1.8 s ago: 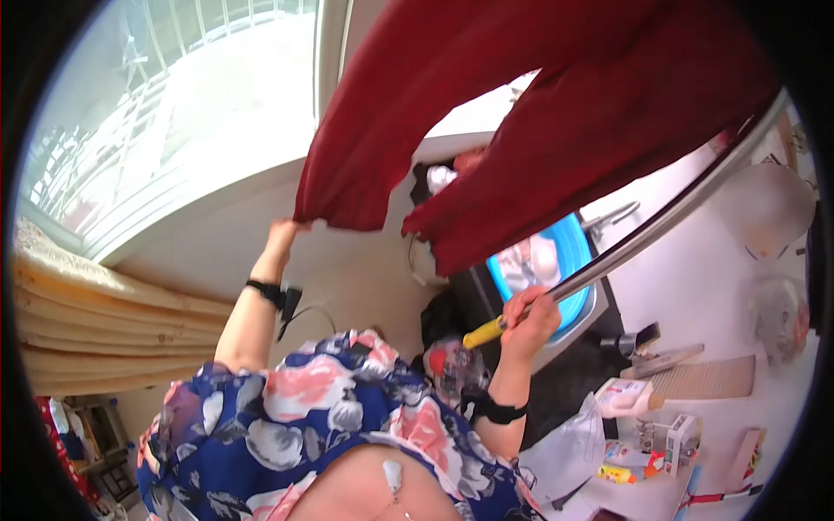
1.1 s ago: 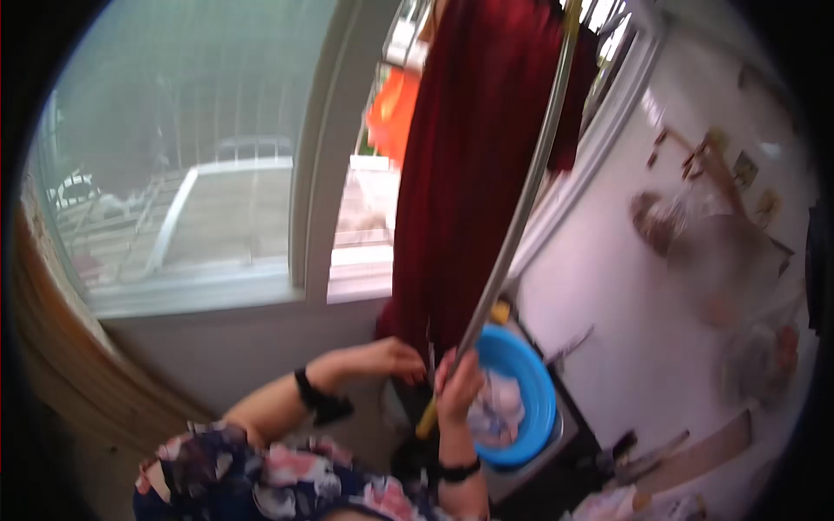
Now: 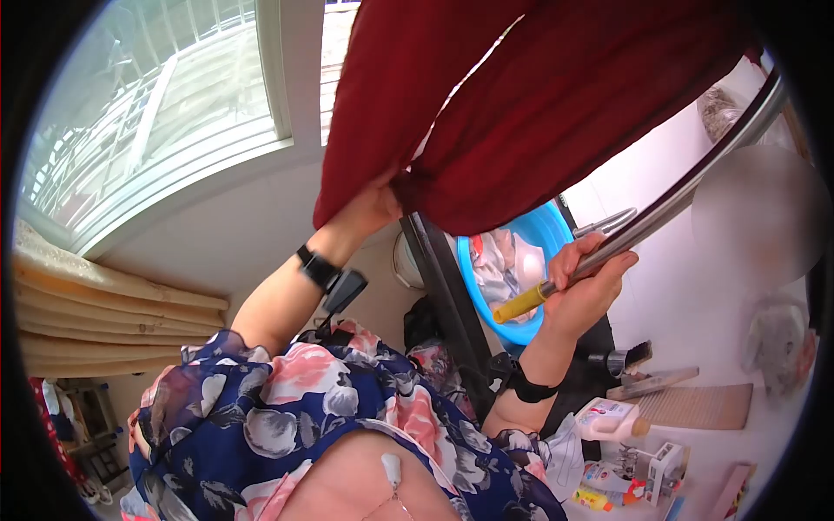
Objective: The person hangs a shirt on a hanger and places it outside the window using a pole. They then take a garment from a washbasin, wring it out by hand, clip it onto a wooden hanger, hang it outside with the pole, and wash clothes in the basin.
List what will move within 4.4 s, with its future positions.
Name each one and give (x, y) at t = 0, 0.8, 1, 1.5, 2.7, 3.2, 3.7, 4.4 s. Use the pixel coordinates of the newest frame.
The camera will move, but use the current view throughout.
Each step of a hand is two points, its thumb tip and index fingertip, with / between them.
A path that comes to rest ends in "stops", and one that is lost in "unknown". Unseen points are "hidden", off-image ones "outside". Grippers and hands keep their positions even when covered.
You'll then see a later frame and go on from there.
metal clothes pole with yellow ends: (684, 191) outside outside outside hidden hidden hidden hidden
left hand: (397, 164)/(410, 167) (570, 200)/(561, 129) (568, 138)/(547, 120) (542, 8)/(529, 12) outside outside outside outside
right hand: (642, 252)/(585, 249) (518, 227)/(489, 228) (488, 221)/(472, 222) (428, 194)/(419, 197) outside unknown

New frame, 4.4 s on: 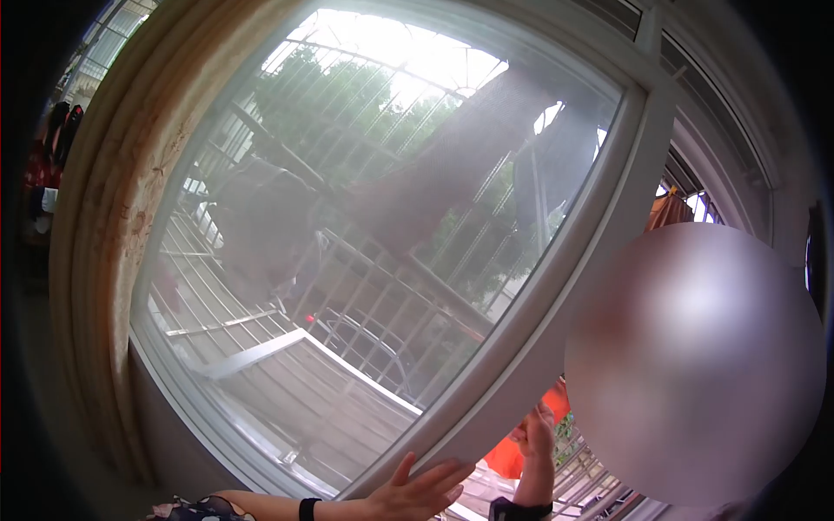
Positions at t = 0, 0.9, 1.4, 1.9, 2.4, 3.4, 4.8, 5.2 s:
metal clothes pole with yellow ends: hidden (498, 452) outside hidden hidden hidden hidden hidden
left hand: (439, 503)/(456, 488) outside/(460, 520) outside unknown
right hand: (534, 385)/(523, 396) outside unknown

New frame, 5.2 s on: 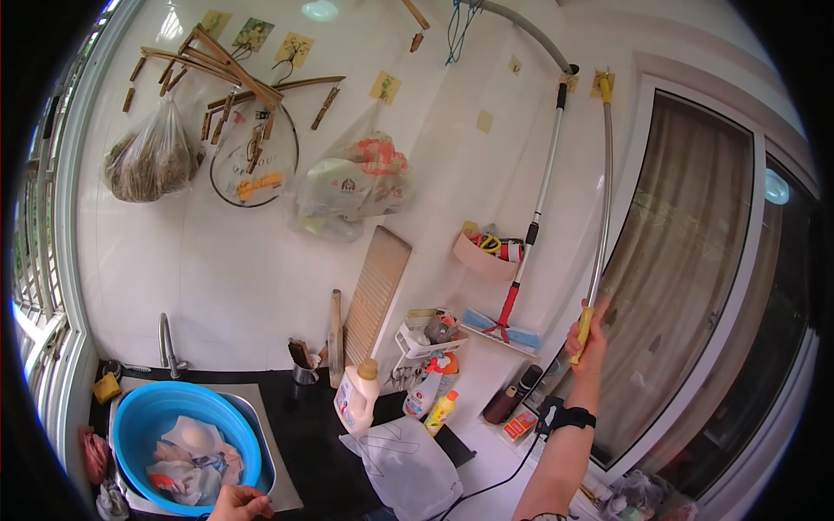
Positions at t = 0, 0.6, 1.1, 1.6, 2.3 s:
metal clothes pole with yellow ends: (606, 219) (603, 221) (587, 224) (451, 323) hidden
left hand: (267, 501)/(269, 510) (272, 506)/(275, 515) (268, 503)/(269, 513) (194, 494)/(193, 493) (180, 495)/(180, 494)
right hand: (598, 313)/(584, 300) (587, 328)/(575, 329) (547, 340)/(549, 341) (270, 485)/(267, 485) (223, 484)/(227, 480)

